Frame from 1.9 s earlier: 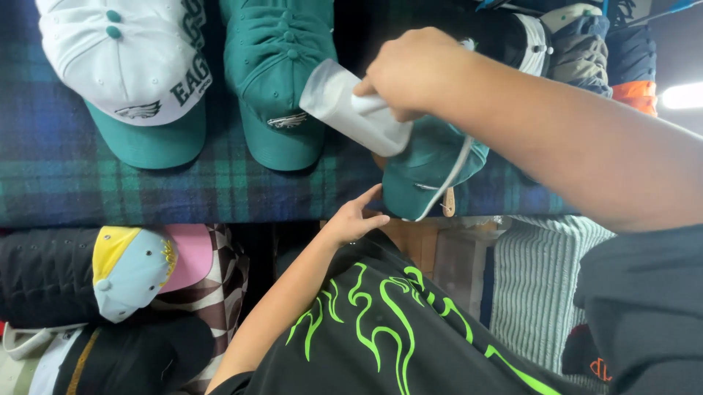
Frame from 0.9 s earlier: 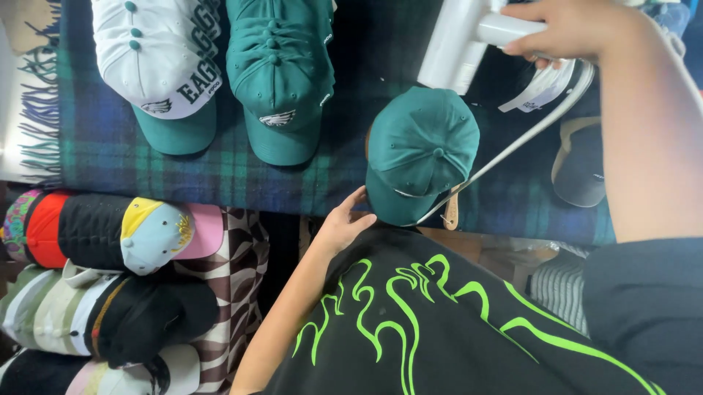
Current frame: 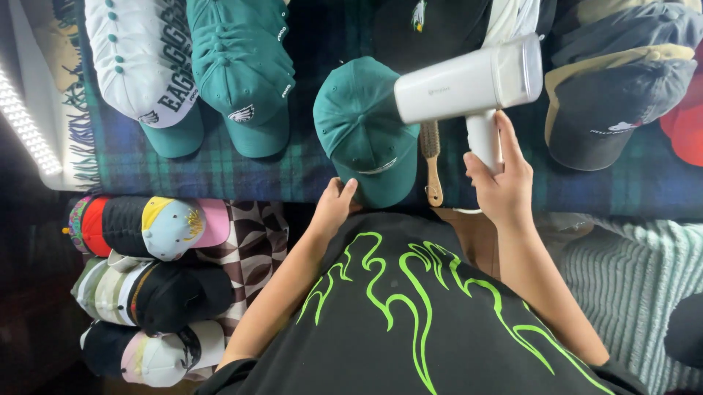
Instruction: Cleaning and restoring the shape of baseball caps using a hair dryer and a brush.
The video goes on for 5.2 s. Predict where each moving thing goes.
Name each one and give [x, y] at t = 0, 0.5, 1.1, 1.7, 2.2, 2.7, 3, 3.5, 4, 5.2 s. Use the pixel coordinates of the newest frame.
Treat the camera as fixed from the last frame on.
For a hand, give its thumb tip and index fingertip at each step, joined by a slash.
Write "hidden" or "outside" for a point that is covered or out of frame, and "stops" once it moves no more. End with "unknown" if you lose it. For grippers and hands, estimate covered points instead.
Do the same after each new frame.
white handheld hair dryer: [470, 88] [395, 108] [429, 170] [442, 201] [466, 154] [365, 223] [320, 198] [354, 219] [396, 222] [504, 118]
green baseball cap with white logo: [366, 132] [360, 139] [366, 130] [372, 129] [371, 126] [375, 125] [371, 129] [373, 124] [373, 120] [368, 140]
left hand: [353, 179]/[350, 181] [356, 183]/[352, 184] [346, 180]/[344, 180] [341, 180]/[346, 180] [338, 176]/[346, 179] [340, 178]/[336, 188] [327, 164]/[341, 185] [327, 157]/[334, 179] [333, 162]/[343, 178] [342, 176]/[345, 177]
right hand: [471, 156]/[503, 115] [426, 173]/[432, 132] [411, 224]/[429, 213] [382, 222]/[396, 218] [424, 189]/[435, 188] [327, 238]/[331, 237] [329, 226]/[327, 221] [343, 247]/[353, 241] [351, 250]/[361, 248] [496, 143]/[492, 151]

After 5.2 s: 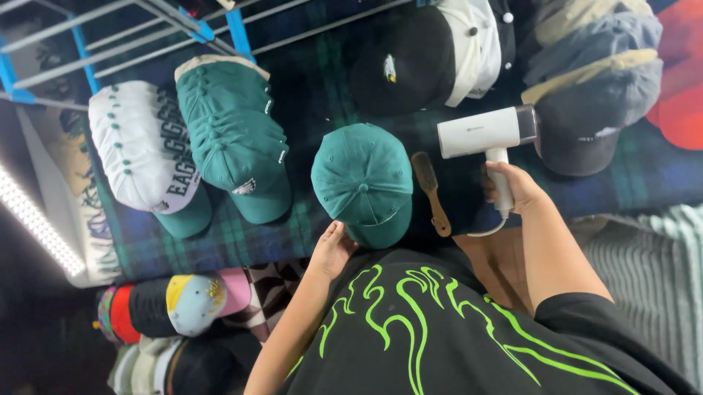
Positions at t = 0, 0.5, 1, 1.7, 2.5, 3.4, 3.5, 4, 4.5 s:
green baseball cap with white logo: [362, 183] [369, 183] [369, 180] [374, 169] [382, 32] [386, 58] [383, 55] [382, 46] [395, 66]
left hand: [344, 222]/[347, 222] [371, 233]/[363, 224] [369, 228]/[363, 222] [343, 217]/[342, 195] [336, 70]/[319, 46] [351, 85]/[342, 64] [358, 94]/[346, 64] [335, 72]/[331, 55] [348, 80]/[343, 66]
right hand: [485, 163]/[483, 171] [499, 161]/[515, 151] [362, 147]/[356, 110] [420, 130]/[374, 111] [390, 46]/[401, 16] [447, 28]/[442, 17] [439, 1]/outside outside outside

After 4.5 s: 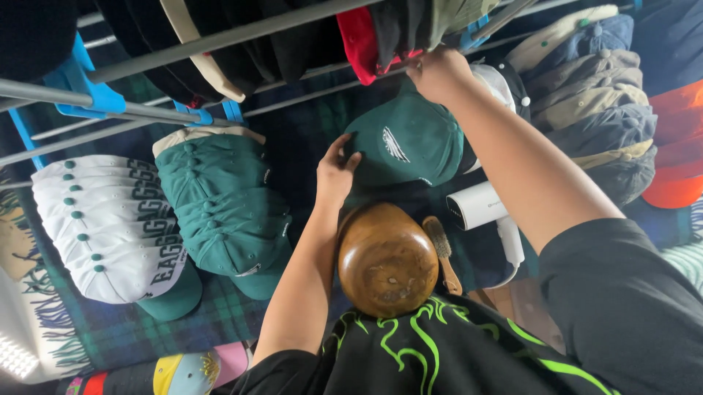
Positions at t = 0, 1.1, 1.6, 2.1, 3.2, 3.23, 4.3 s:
green baseball cap with white logo: [406, 140] [419, 130] [404, 139] stops
green baseball cap with white logo: [244, 241] [244, 241] [244, 241] [244, 241] [248, 313] [255, 314] [394, 266]
left hand: [358, 155]/[350, 137] [434, 82]/[426, 79] [340, 193]/[343, 179] [249, 312]/[253, 299] [227, 367]/[227, 341] [230, 362]/[229, 336] [346, 227]/[350, 208]
right hand: [410, 66]/[414, 64] [429, 170]/[432, 167] [470, 219]/[452, 202] [422, 245]/[405, 217] [306, 314]/[306, 312] [314, 316]/[311, 308] [466, 271]/[460, 254]

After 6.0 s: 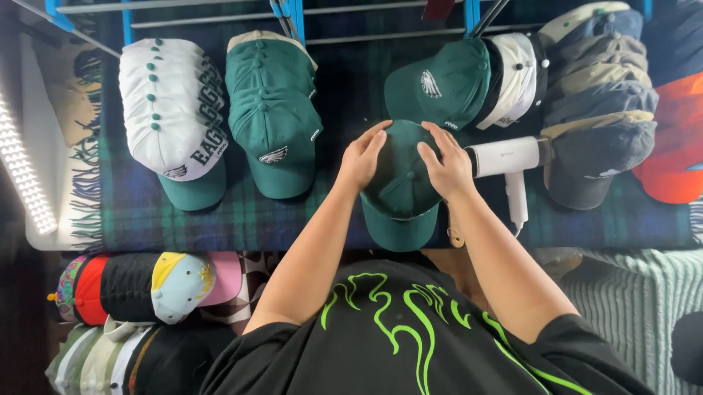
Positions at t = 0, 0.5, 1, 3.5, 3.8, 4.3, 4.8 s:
wooden bristle brush: [455, 230] [455, 230] [455, 230] [455, 230] [455, 230] [449, 195] [439, 196]
left hand: [386, 133]/[391, 124] [391, 158]/[383, 133] [388, 157]/[380, 132] [370, 178]/[362, 156] [352, 199]/[346, 184] [394, 225]/[361, 203] [392, 226]/[362, 202]

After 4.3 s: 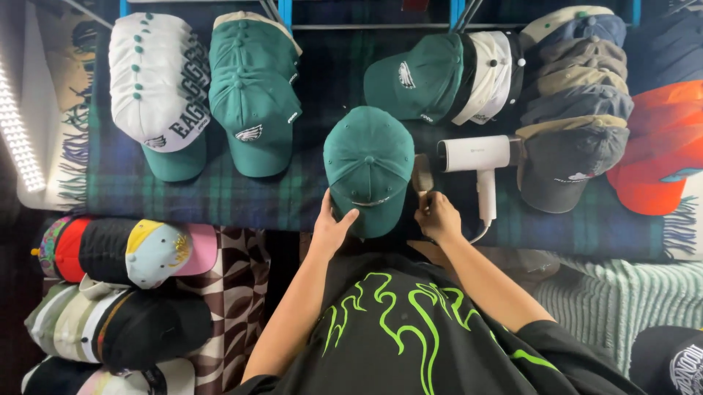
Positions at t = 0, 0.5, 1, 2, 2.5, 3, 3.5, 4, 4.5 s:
green baseball cap with white logo: [369, 169] [366, 170] [354, 180] [365, 175] [374, 187] [366, 168] stops
wooden bristle brush: [424, 187] [379, 182] [328, 175] [377, 82] [321, 176] [325, 103] [399, 113] [408, 132] [396, 225]
left hand: [358, 208]/[331, 186] [357, 210]/[332, 185] [351, 213]/[329, 188] [348, 215]/[331, 193] [347, 218]/[334, 208] [346, 216]/[332, 208] [349, 211]/[324, 194] [354, 209]/[330, 188] [351, 210]/[335, 202]
right hand: [418, 212]/[429, 198] [411, 212]/[411, 187] [387, 173]/[394, 174] [417, 108]/[396, 96] [346, 138]/[339, 156] [325, 101]/[334, 95] [428, 130]/[419, 119] [428, 151]/[425, 138] [405, 250]/[413, 232]

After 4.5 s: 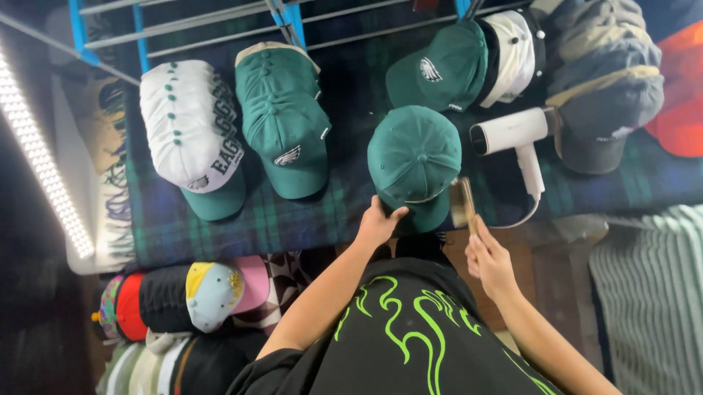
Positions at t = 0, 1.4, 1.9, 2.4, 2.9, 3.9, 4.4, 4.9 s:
wooden bristle brush: [467, 210] [381, 219] [418, 235] [460, 198] [476, 199] [411, 93] [365, 170] [377, 119]
left hand: [408, 208]/[386, 204] [365, 200]/[386, 209] [374, 199]/[386, 215] [383, 203]/[389, 210] [385, 203]/[387, 205] [396, 213]/[393, 213] stops
right hand: [471, 236]/[473, 216] [396, 239]/[391, 233] [437, 256]/[433, 248] [458, 220]/[466, 204] [479, 228]/[485, 207] [450, 107]/[435, 99] [391, 135]/[370, 151] [385, 110]/[380, 113]

